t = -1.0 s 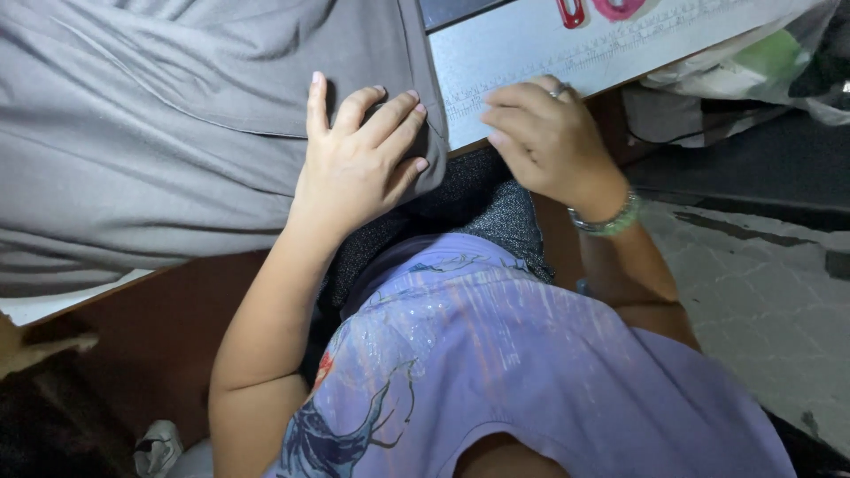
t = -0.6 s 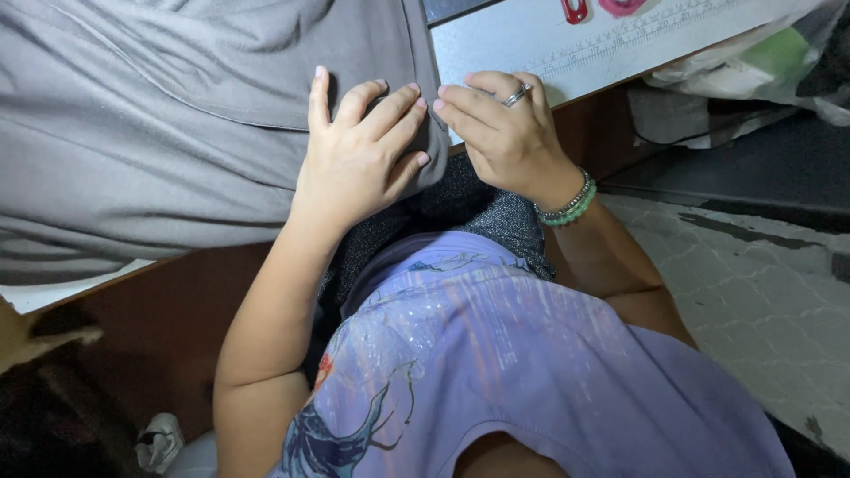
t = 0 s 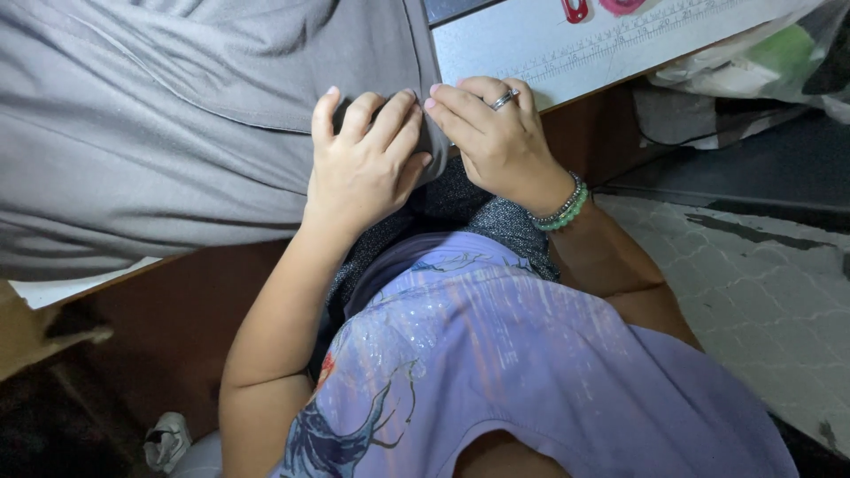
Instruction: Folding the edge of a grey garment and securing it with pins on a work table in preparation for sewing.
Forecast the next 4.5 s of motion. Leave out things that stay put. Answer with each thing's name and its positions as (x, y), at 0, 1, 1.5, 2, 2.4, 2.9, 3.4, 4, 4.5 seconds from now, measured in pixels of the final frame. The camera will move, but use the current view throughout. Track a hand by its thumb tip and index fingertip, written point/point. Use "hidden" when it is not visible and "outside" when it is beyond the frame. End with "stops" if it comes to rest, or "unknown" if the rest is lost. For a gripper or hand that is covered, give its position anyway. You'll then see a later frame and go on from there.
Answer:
grey garment: (202, 130) (190, 120) (182, 117) (185, 117) (182, 109) (183, 97) (181, 94) (170, 86) (164, 85)
left hand: (427, 150)/(415, 112) (418, 120)/(424, 70) (427, 69)/(424, 6) (428, 92)/(424, 39) (416, 66)/(419, 10) (399, 83)/(411, 49) (401, 72)/(408, 38) (400, 27)/outside (388, 13)/outside
right hand: (462, 121)/(429, 103) (454, 118)/(443, 117) (449, 114)/(432, 100) (448, 111)/(435, 100) (441, 84)/(432, 78) (438, 71)/(432, 63) (437, 61)/(425, 45) (431, 20)/outside outside

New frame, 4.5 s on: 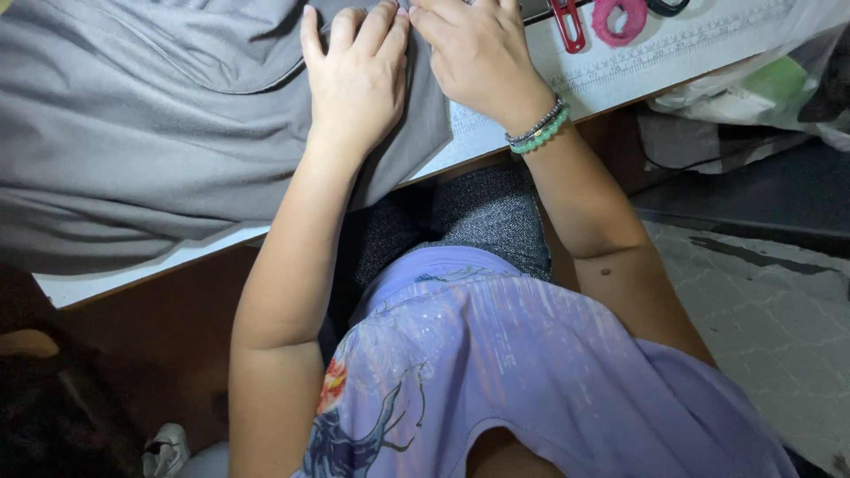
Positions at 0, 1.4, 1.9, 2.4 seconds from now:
grey garment: (197, 113) (238, 87) (168, 93) (235, 123)
left hand: (400, 51)/(402, 13) (270, 105)/(181, 41) unknown
right hand: (441, 40)/(417, 19) (436, 113)/(451, 66) (447, 60)/(408, 56) (441, 200)/(433, 177)

